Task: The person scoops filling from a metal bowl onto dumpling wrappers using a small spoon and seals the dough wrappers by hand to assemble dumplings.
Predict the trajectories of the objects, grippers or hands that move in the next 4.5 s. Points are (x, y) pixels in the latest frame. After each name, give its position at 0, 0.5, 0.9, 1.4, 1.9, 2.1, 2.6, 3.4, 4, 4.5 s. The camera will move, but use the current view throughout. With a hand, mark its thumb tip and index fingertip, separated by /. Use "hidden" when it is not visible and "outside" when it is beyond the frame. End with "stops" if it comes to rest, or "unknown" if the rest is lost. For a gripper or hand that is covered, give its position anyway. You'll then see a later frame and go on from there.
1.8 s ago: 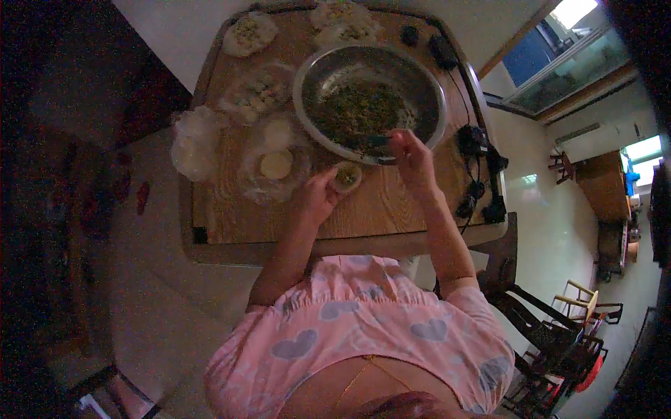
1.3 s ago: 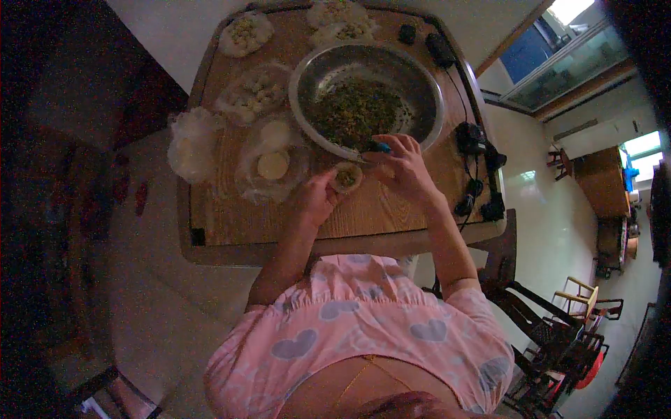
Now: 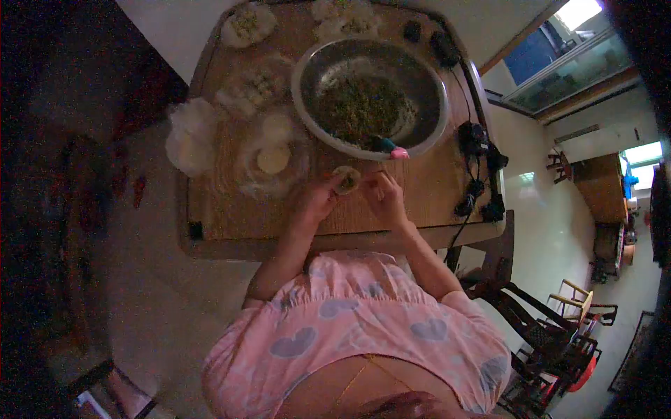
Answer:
right hand: (368, 187)/(369, 180) (364, 190)/(364, 181) (366, 187)/(364, 177) (366, 189)/(363, 177) (364, 187)/(361, 177) (364, 187)/(362, 178) (366, 187)/(362, 176) (373, 172)/(371, 164) (378, 164)/(377, 158) (374, 180)/(373, 175)

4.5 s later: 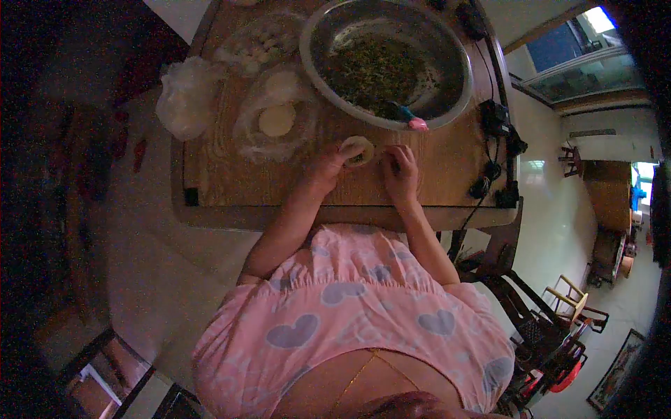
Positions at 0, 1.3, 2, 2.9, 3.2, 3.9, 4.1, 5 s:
dumpling wrapper with green filling: (356, 152) (354, 153) (349, 156) (347, 155) (344, 158) (346, 158) stops
left hand: (359, 148)/(365, 144) (354, 148)/(359, 146) (353, 152)/(356, 145) (350, 154)/(354, 148) (349, 157)/(355, 151) (352, 160)/(354, 157) (356, 166)/(359, 158) (357, 169)/(363, 161)
right hand: (388, 156)/(387, 151) (381, 162)/(381, 152) (371, 173)/(365, 159) (366, 166)/(368, 159) (364, 160)/(369, 148) (364, 167)/(366, 161) stops

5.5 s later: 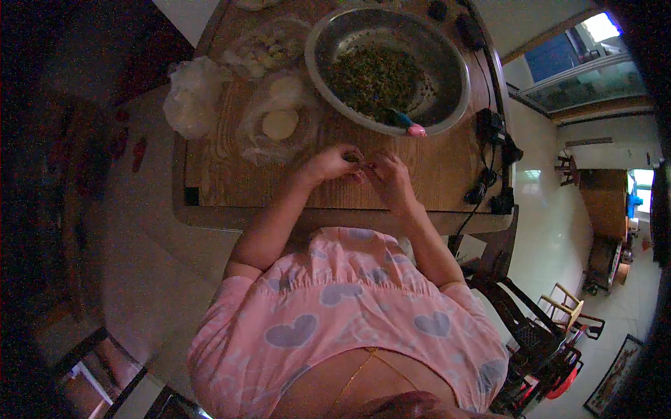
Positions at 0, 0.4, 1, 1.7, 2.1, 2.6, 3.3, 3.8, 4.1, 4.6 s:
left hand: (362, 174)/(365, 163) (361, 174)/(366, 161) (356, 145)/(364, 147) (360, 158)/(361, 153) (362, 160)/(364, 152) (357, 149)/(365, 146) (362, 161)/(366, 157) (358, 146)/(362, 142) stops

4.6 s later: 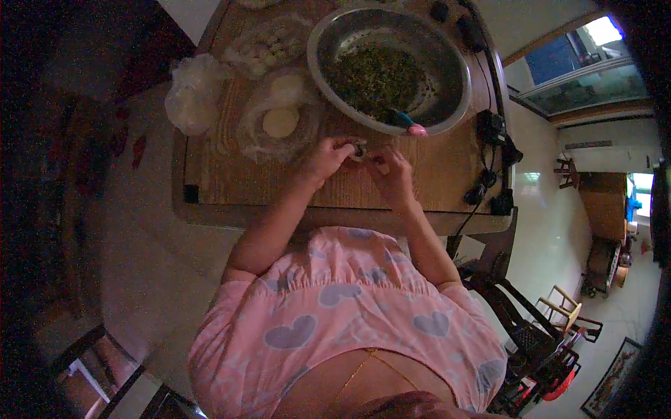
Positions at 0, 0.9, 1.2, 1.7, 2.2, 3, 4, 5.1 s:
dumpling wrapper with green filling: (358, 152) (358, 152) (360, 151) (368, 149) (380, 143) (382, 138) (359, 143) (356, 148)
left hand: (356, 149)/(361, 142) (353, 138)/(353, 137) (350, 139)/(349, 135) (366, 91)/(364, 84) (388, 129)/(384, 124) (378, 85)/(378, 77) (356, 141)/(362, 135) (355, 146)/(357, 138)
right hand: (368, 162)/(371, 154) (369, 159)/(375, 153) (372, 159)/(378, 152) (381, 160)/(387, 155) (394, 156)/(398, 150) (395, 149)/(398, 146) (368, 159)/(373, 156) (366, 157)/(371, 151)

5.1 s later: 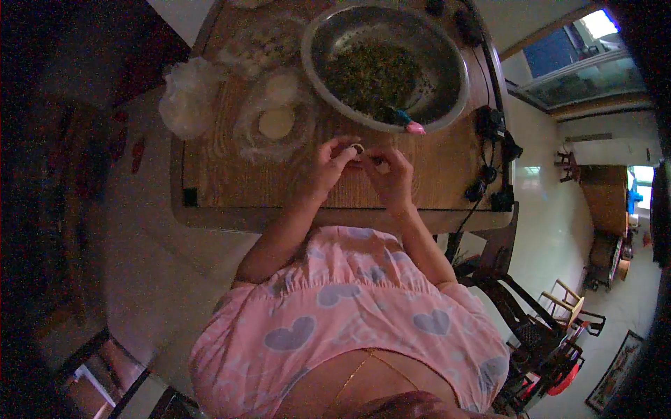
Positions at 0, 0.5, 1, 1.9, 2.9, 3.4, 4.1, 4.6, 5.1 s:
dumpling wrapper with green filling: (355, 151) (351, 157) (352, 155) (354, 153) (357, 149) (359, 157) stops
left hand: (354, 148)/(356, 140) (352, 155)/(354, 150) (352, 153)/(354, 147) (351, 152)/(350, 143) (356, 156)/(354, 139) (364, 165)/(361, 148) (367, 166)/(359, 150) (361, 172)/(358, 159) (362, 171)/(359, 155)

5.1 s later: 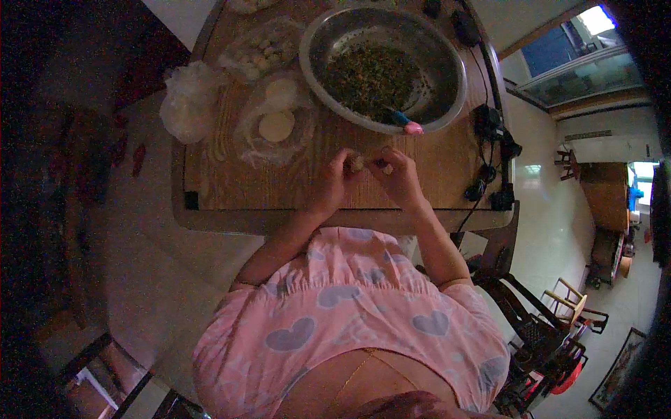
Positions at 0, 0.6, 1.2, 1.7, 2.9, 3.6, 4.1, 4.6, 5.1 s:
left hand: (360, 172)/(356, 156) (363, 168)/(353, 157) (362, 165)/(351, 148) (359, 160)/(361, 145) (356, 163)/(348, 141) (353, 159)/(355, 136) (356, 160)/(348, 141) (348, 160)/(351, 147) (349, 166)/(339, 138)
right hand: (369, 167)/(371, 160) (364, 166)/(365, 157) (367, 158)/(366, 155) (366, 157)/(363, 155) (366, 155)/(366, 147) (366, 151)/(362, 145) (365, 154)/(362, 151) (363, 154)/(357, 153) (370, 156)/(368, 150)

